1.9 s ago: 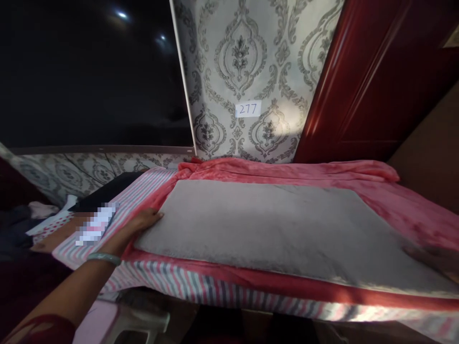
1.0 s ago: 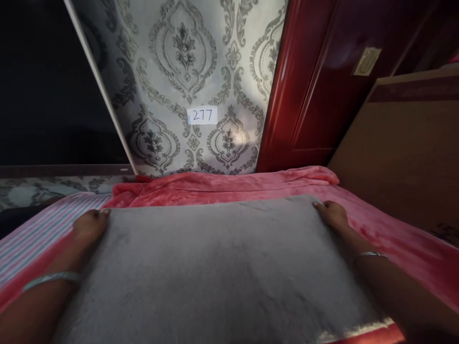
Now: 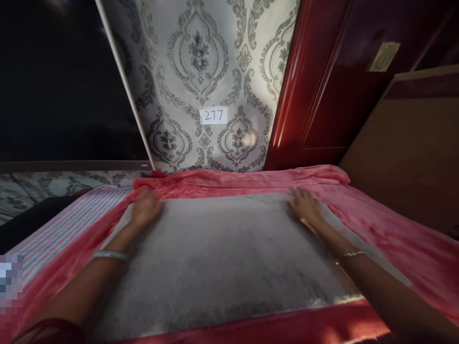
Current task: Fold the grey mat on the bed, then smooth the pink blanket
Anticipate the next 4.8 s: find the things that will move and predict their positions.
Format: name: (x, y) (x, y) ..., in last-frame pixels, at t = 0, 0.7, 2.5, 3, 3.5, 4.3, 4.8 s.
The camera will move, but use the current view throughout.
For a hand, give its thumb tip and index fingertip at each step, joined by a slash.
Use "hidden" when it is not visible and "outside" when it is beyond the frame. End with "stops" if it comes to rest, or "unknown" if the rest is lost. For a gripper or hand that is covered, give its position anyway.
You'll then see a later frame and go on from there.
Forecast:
left hand: (163, 199)/(159, 193) (181, 209)/(182, 199) (134, 273)/(132, 251) (100, 281)/(98, 264) (126, 269)/(127, 251) (194, 245)/(196, 227) (200, 219)/(199, 205)
right hand: (287, 198)/(290, 188) (289, 204)/(288, 195) (340, 254)/(338, 238) unknown

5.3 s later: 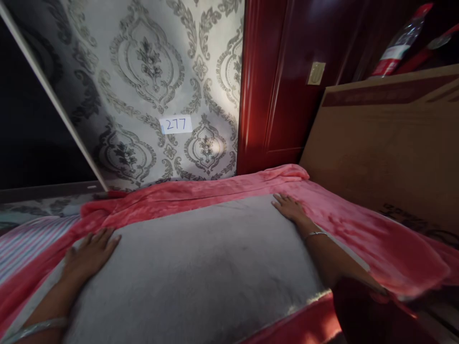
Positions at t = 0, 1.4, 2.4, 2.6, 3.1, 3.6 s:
grey mat: (201, 268) (216, 295) (202, 281) stops
left hand: (114, 238)/(114, 227) (93, 265)/(86, 262) (143, 245)/(138, 233) (141, 245)/(137, 232) (125, 253)/(131, 242) (80, 282)/(82, 267)
right hand: (272, 202)/(273, 196) (255, 237)/(252, 222) (256, 237)/(253, 222) (255, 236)/(252, 222) stops

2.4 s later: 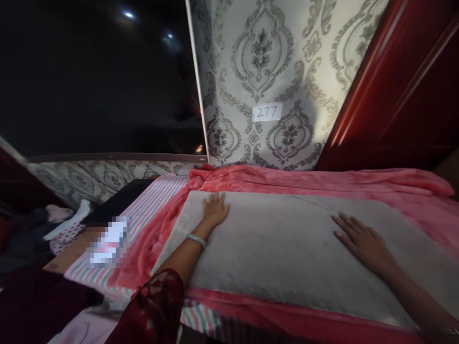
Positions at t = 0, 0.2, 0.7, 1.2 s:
left hand: (229, 203)/(223, 194) (227, 203)/(223, 193) (220, 204)/(220, 198) (199, 212)/(197, 204)

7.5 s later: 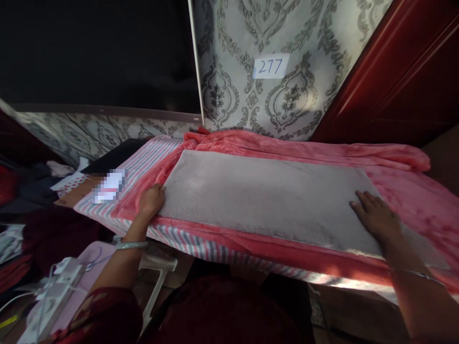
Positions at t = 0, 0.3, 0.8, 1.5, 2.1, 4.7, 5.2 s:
left hand: (162, 188)/(162, 190) (160, 189)/(164, 189) (160, 189)/(162, 189) (233, 175)/(232, 164) (232, 175)/(231, 166) (181, 183)/(176, 172) (174, 179)/(168, 176)
right hand: (353, 200)/(354, 192) (354, 200)/(356, 192) (353, 200)/(355, 193) (250, 191)/(246, 178) (352, 183)/(356, 181) unknown

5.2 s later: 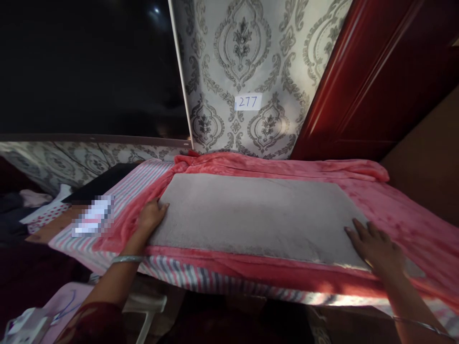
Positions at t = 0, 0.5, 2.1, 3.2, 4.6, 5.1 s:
grey mat: (252, 214) (255, 213) (287, 218) (292, 218) (238, 216) (239, 214)
left hand: (165, 203)/(160, 200) (178, 182)/(181, 180) unknown

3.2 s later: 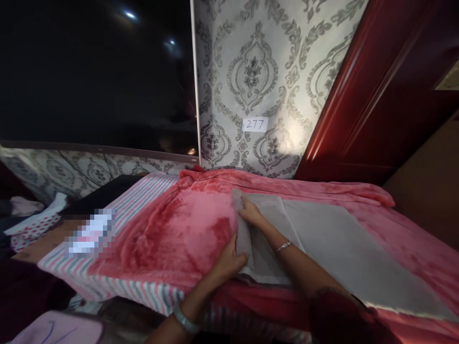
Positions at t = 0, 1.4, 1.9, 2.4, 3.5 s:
grey mat: (305, 244) (246, 237) (247, 235) (238, 235) (226, 236)
right hand: (239, 211)/(240, 196) (237, 226)/(238, 211) (238, 252)/(236, 231) (231, 260)/(229, 239) (299, 248)/(294, 233)

